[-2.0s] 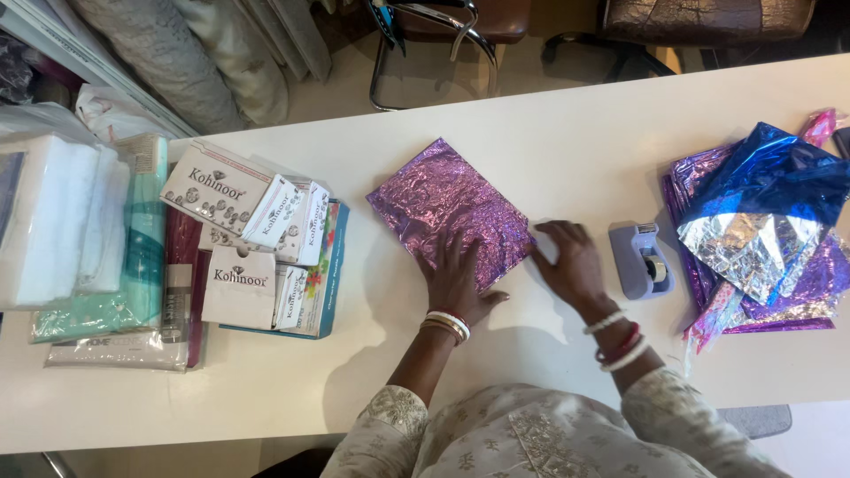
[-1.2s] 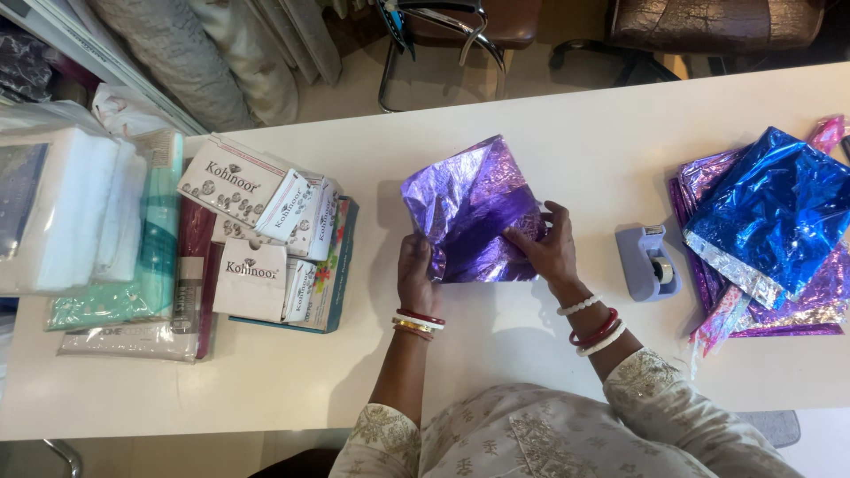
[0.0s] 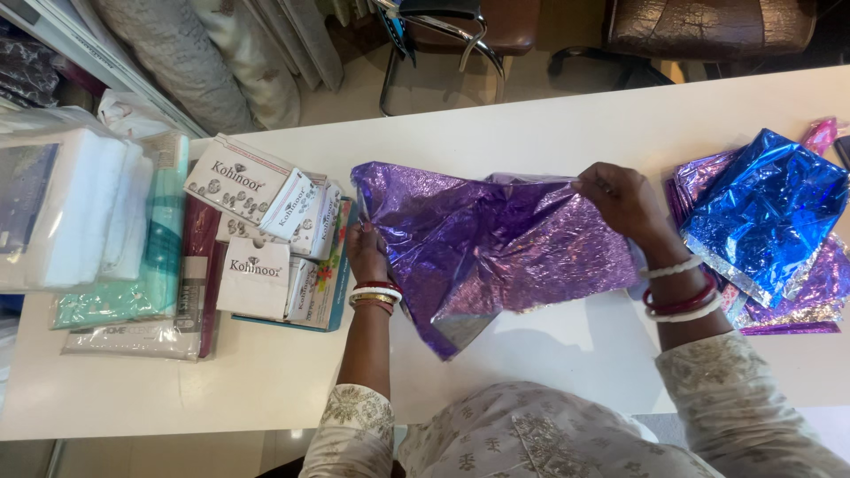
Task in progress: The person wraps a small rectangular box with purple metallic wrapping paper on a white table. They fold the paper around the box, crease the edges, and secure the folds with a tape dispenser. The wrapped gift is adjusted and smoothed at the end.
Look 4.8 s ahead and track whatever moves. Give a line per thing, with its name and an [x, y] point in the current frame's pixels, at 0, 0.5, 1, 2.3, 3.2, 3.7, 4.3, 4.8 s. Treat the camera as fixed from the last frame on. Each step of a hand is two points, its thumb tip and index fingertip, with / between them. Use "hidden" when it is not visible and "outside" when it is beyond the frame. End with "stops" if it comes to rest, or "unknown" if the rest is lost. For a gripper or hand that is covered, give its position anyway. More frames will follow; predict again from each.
purple metallic wrapping sheet: [485, 246] [536, 249] [502, 232] [487, 241] [513, 246] [513, 246] [513, 246] [529, 244]
small white Kohinoor box: [256, 278] [256, 278] [256, 278] [256, 278] [256, 278] [280, 304] [509, 247] [496, 247]
lavender tape dispenser: hidden hidden hidden [667, 259] [688, 250] stops
left hand: [368, 221]/[372, 225] [354, 188]/[354, 179] [349, 189]/[345, 181] [452, 263]/[413, 229] [313, 279]/[265, 272] [315, 344]/[240, 283] [489, 290]/[507, 204] [402, 284]/[369, 258]
right hand: [576, 186]/[583, 191] [626, 171]/[629, 161] [626, 136]/[632, 133] [646, 282]/[690, 253] [454, 228]/[477, 181] [351, 303]/[364, 273] [512, 265]/[524, 248] [510, 260]/[527, 243]

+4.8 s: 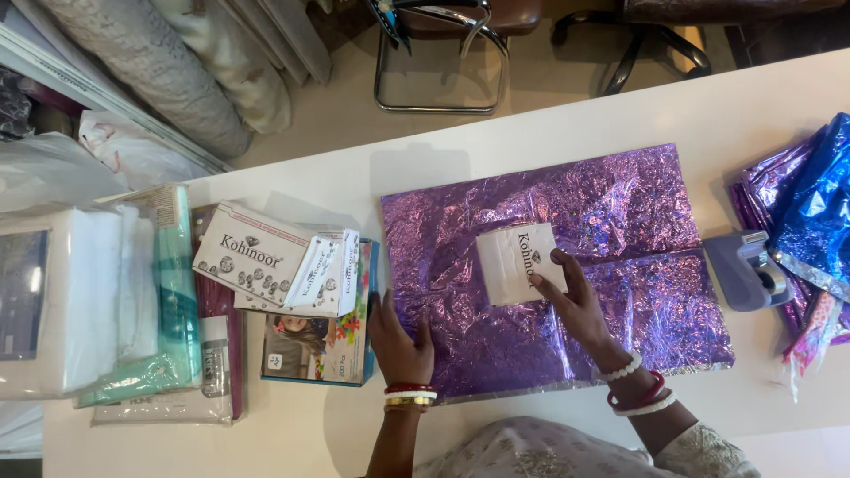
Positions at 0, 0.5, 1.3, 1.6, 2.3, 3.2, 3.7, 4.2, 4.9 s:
purple metallic wrapping sheet: [558, 266] [560, 269] [586, 255] [590, 255] [579, 261] [578, 259] [567, 272] [558, 275] [553, 272]
small white Kohinoor box: [519, 263] [516, 256] [529, 239] hidden hidden [524, 231] hidden hidden hidden
left hand: [424, 314]/[387, 289] [448, 304]/[430, 263] [542, 304]/[537, 240] [569, 340]/[549, 291] [511, 380]/[515, 368] [471, 244]/[471, 255] [507, 248]/[480, 252] [502, 244]/[476, 233] [465, 237]/[487, 230]
right hand: [537, 279]/[552, 255] [531, 276]/[544, 251] [553, 254]/[541, 239] [500, 258]/[518, 206] [482, 245]/[497, 201] [504, 236]/[543, 225] [528, 243]/[538, 246] [524, 244]/[525, 252] [537, 243]/[526, 246]

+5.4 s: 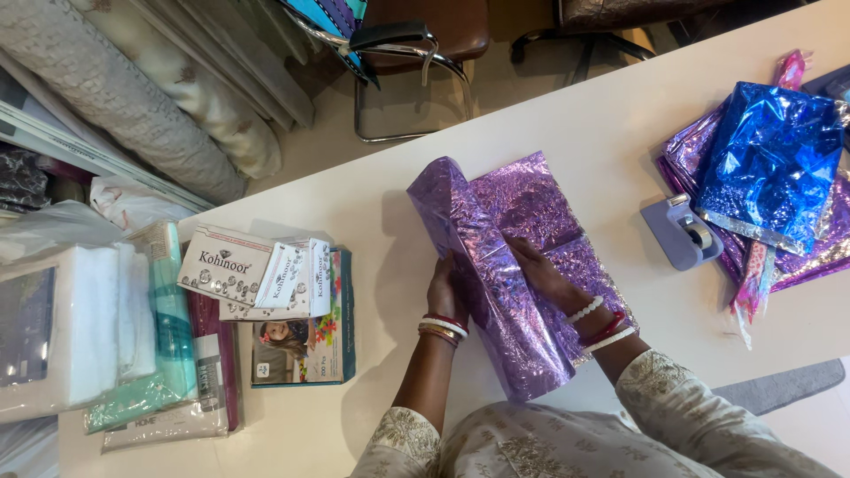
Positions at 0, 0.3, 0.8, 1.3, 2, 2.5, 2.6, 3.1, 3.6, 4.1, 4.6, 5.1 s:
purple metallic wrapping sheet: [518, 271] [507, 271] [512, 276] [507, 292] [500, 292] [489, 262] [481, 250] [503, 279] [503, 281] [502, 283] [502, 293] [506, 292]
left hand: [448, 252]/[459, 244] [444, 253]/[450, 241] [485, 256]/[464, 230] [481, 254]/[460, 250] [467, 258]/[455, 237] [444, 241]/[439, 224] [438, 245]/[432, 228] [471, 267]/[447, 257] [467, 268]/[444, 255] [482, 277]/[452, 267] [455, 266]/[393, 257] [503, 276]/[485, 247]
right hand: [510, 249]/[504, 233] [513, 239]/[507, 250] [503, 244]/[522, 246] [513, 298]/[529, 272] [507, 292]/[500, 298] [513, 273]/[516, 259] [530, 271]/[531, 257] [539, 271]/[554, 239] [512, 236]/[527, 214] [501, 234]/[492, 210] [486, 249]/[489, 214] [503, 273]/[533, 275]

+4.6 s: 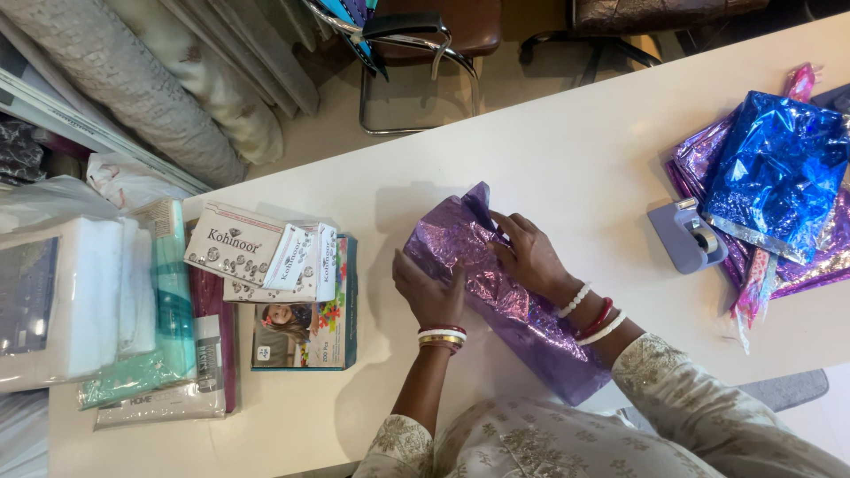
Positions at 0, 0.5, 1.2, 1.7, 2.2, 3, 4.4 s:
purple metallic wrapping sheet: [505, 289] [508, 289] [526, 290] [530, 294] [529, 301] [537, 310] [537, 310]
left hand: [460, 260]/[398, 248] [507, 273]/[489, 243] [417, 280]/[407, 281] [419, 264]/[414, 290] [412, 268]/[428, 258] [416, 265]/[416, 255] [517, 362]/[513, 286]
right hand: [491, 245]/[496, 211] [506, 270]/[535, 275] [507, 331]/[527, 267] [491, 348]/[504, 254] [506, 360]/[510, 262] [512, 363]/[517, 269] [530, 284]/[526, 283]

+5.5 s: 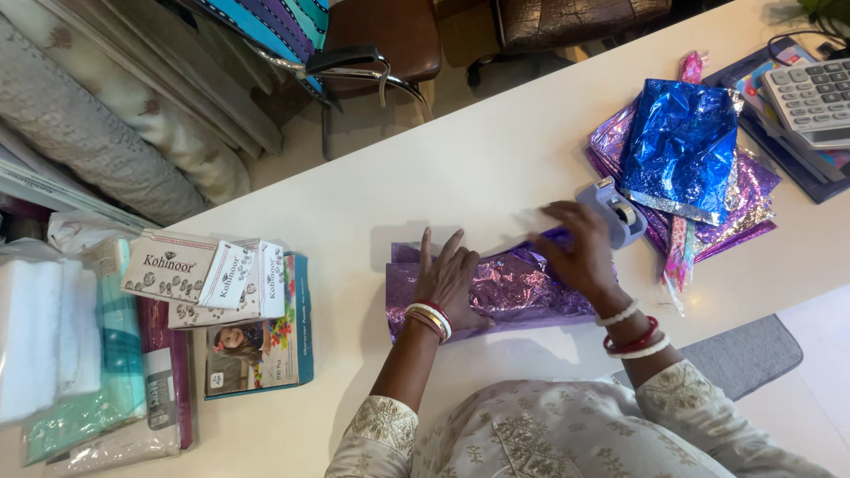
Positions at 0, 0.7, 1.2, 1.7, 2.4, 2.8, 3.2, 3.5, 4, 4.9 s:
purple metallic wrapping sheet: [494, 287] [507, 277] [476, 288] [455, 280] [484, 229] [486, 234] [486, 230] [487, 223] [485, 215] [485, 213]
lavender tape dispenser: [615, 212] [609, 207] [597, 198] [595, 213] [598, 215] [599, 215] [602, 212] stops
blue metallic wrapping sheet: [680, 149] [680, 149] [678, 139] [668, 124] stops
left hand: [492, 328]/[466, 259] [494, 327]/[485, 244] [463, 340]/[451, 260] [451, 326]/[430, 257] [479, 270]/[459, 202] [475, 270]/[464, 203] [477, 268]/[465, 200] [479, 263]/[465, 194] [476, 257]/[465, 188] [477, 256]/[464, 188]
right hand: [533, 241]/[547, 217] [578, 200]/[623, 169] [580, 214]/[599, 182] [604, 233]/[569, 232] [610, 227]/[615, 227] [611, 231]/[608, 233] [624, 228]/[620, 234] [623, 232]/[624, 233] [625, 243]/[634, 239] [624, 241]/[622, 243]

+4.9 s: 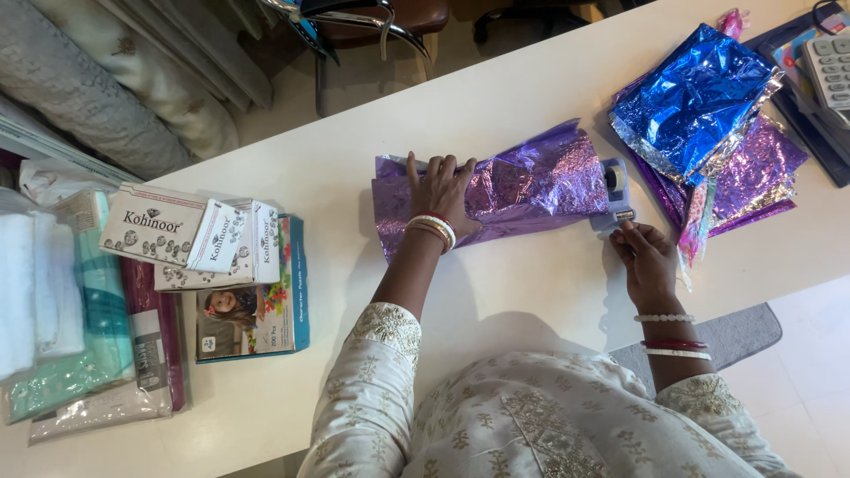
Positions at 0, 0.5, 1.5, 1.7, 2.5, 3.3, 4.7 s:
purple metallic wrapping sheet: [490, 190] [492, 205] [494, 212] [495, 212] [498, 206] stops
left hand: [479, 234]/[470, 161] [481, 249]/[474, 174] [481, 247]/[473, 177] [482, 249]/[473, 177] [485, 251]/[448, 173] [481, 252]/[447, 180] [483, 249]/[445, 170]
right hand: [630, 226]/[627, 228] [615, 240]/[611, 242] [485, 181]/[494, 168] [484, 182]/[509, 171] [629, 191]/[642, 195] [627, 196]/[628, 208] [628, 241]/[627, 247]

